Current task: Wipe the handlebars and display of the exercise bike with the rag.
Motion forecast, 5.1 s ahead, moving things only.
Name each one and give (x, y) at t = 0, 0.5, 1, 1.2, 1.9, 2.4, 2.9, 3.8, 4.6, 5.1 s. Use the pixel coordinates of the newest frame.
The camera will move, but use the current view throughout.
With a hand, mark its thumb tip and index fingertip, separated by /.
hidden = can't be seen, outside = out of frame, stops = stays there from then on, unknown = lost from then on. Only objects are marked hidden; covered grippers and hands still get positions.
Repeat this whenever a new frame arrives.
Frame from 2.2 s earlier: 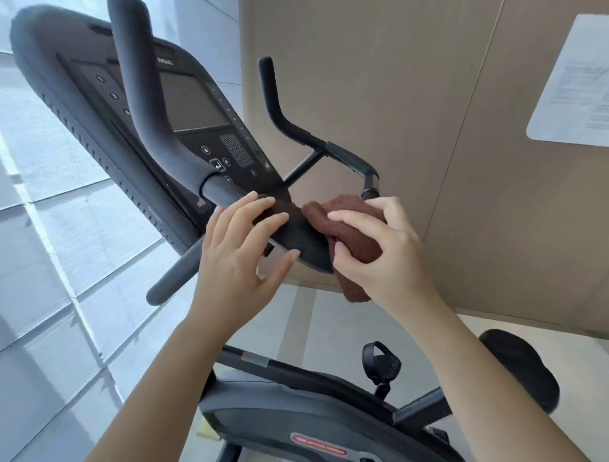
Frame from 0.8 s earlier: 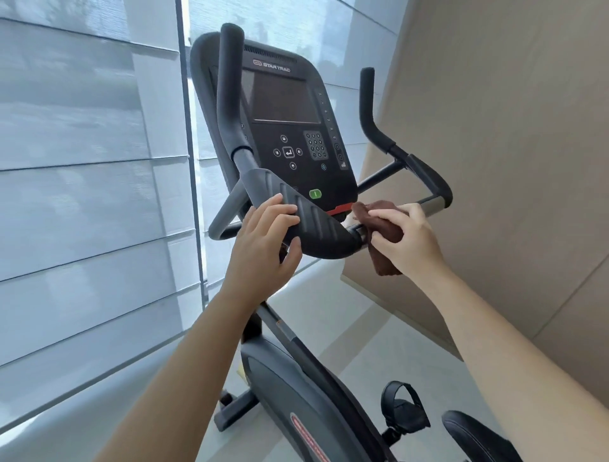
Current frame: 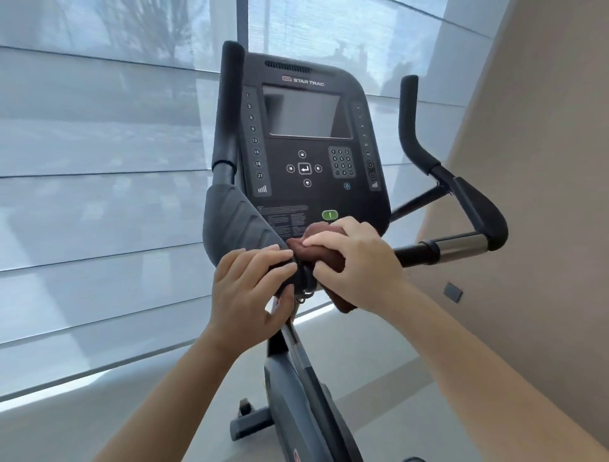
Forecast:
brown cleaning rag: (324, 257) (329, 257) (344, 261) (360, 259) (325, 271) (327, 273) (319, 270) (401, 259) (414, 258) (477, 245)
left hand: (288, 272)/(292, 262) (288, 272)/(289, 264) (289, 271)/(293, 260) (289, 271)/(293, 262) (284, 272)/(288, 264) (284, 273)/(287, 265) (285, 272)/(291, 264) (362, 267)/(368, 254) (367, 261)/(368, 256) (415, 272)/(418, 253)
right hand: (317, 258)/(305, 240) (320, 268)/(308, 223) (336, 258)/(314, 246) (344, 256)/(325, 249) (307, 280)/(310, 256) (314, 279)/(317, 258) (315, 271)/(311, 251) (399, 253)/(386, 237) (394, 264)/(398, 246) (480, 245)/(472, 230)

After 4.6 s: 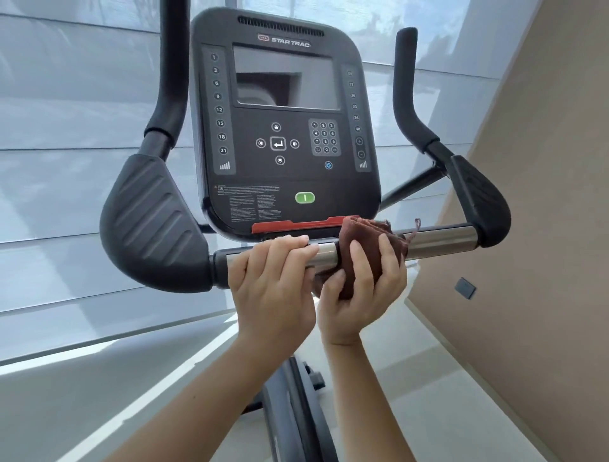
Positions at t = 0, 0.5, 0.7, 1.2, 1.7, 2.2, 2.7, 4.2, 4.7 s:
brown cleaning rag: (369, 252) (462, 240) (416, 245) (417, 241) (438, 240) (436, 243) (434, 247) (348, 260) outside
left hand: (303, 254)/(309, 248) (366, 270)/(372, 246) (385, 251)/(389, 238) (379, 247)/(385, 245) (384, 251)/(384, 245) (392, 252)/(388, 240) (391, 254)/(390, 242) (282, 333)/(290, 295) outside
right hand: (345, 259)/(351, 236) (465, 240)/(459, 220) (410, 244)/(402, 221) (413, 235)/(398, 217) (421, 243)/(422, 221) unknown

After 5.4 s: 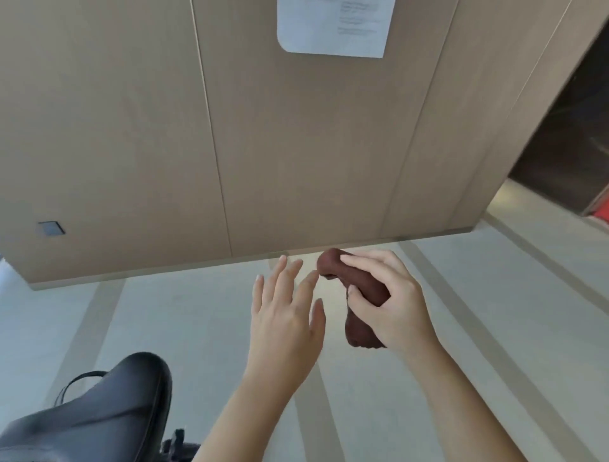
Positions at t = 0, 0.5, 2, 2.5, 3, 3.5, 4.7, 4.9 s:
brown cleaning rag: (360, 293) (434, 247) (53, 117) outside outside outside outside outside
left hand: (312, 307)/(312, 278) (381, 250)/(386, 231) (36, 138)/(21, 128) outside outside outside outside outside
right hand: (352, 287)/(338, 257) (422, 246)/(420, 221) (46, 116)/(25, 105) outside outside outside outside outside

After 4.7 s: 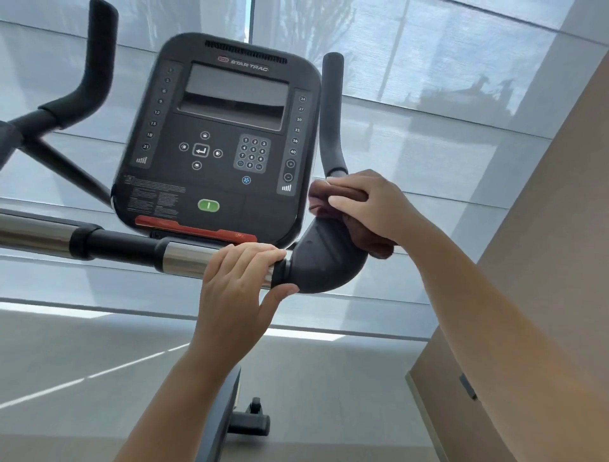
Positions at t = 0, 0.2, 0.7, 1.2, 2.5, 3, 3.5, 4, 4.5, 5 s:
brown cleaning rag: (350, 211) (349, 228) (354, 192) (361, 247) (376, 233) (338, 284) (356, 209) (341, 262) (392, 252) (374, 208)
left hand: (294, 276)/(276, 259) (294, 277)/(276, 260) (295, 279)/(276, 262) (295, 275)/(276, 259) (295, 273)/(276, 260) (295, 277)/(276, 258) (294, 275)/(279, 257) (292, 276)/(276, 259) (296, 264)/(278, 264) (349, 183)/(340, 158)
right hand: (333, 198)/(322, 178) (327, 218)/(314, 198) (346, 182)/(331, 162) (352, 251)/(328, 224) (366, 214)/(353, 195) (327, 274)/(342, 247) (329, 207)/(318, 191) (327, 261)/(305, 245) (375, 237)/(362, 211) (361, 197)/(356, 174)

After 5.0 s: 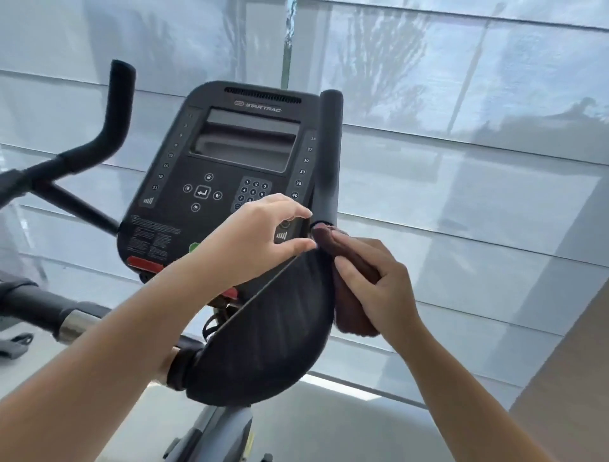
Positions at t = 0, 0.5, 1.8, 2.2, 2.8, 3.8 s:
brown cleaning rag: (351, 278) (341, 128) (334, 139) (338, 153) (343, 206) (345, 229)
left hand: (315, 244)/(312, 211) (329, 222)/(315, 179) (316, 259)/(328, 244) (314, 256)/(324, 244) (313, 254)/(322, 244) (304, 259)/(318, 242)
right hand: (337, 261)/(329, 232) (331, 124)/(328, 104) (324, 141)/(318, 128) (328, 151)/(320, 141) (327, 205)/(313, 196) (333, 218)/(327, 200)

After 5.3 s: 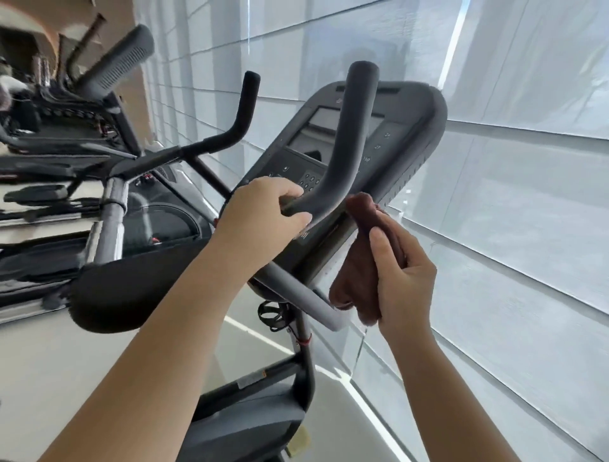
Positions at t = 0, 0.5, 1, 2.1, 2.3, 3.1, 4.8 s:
brown cleaning rag: (364, 262) (349, 218) (368, 212) (366, 176) (371, 187) (374, 119) (271, 329)
left hand: (310, 211)/(306, 190) (307, 215)/(312, 197) (327, 205)/(313, 198) (309, 207)/(301, 199) (308, 207)/(302, 199) (295, 211)/(298, 200) (297, 217)/(294, 197)
right hand: (374, 231)/(371, 207) (351, 205)/(357, 179) (375, 199)/(373, 180) (359, 176)/(364, 153) (365, 183)/(374, 159) (382, 98)/(383, 73) (261, 302)/(258, 270)

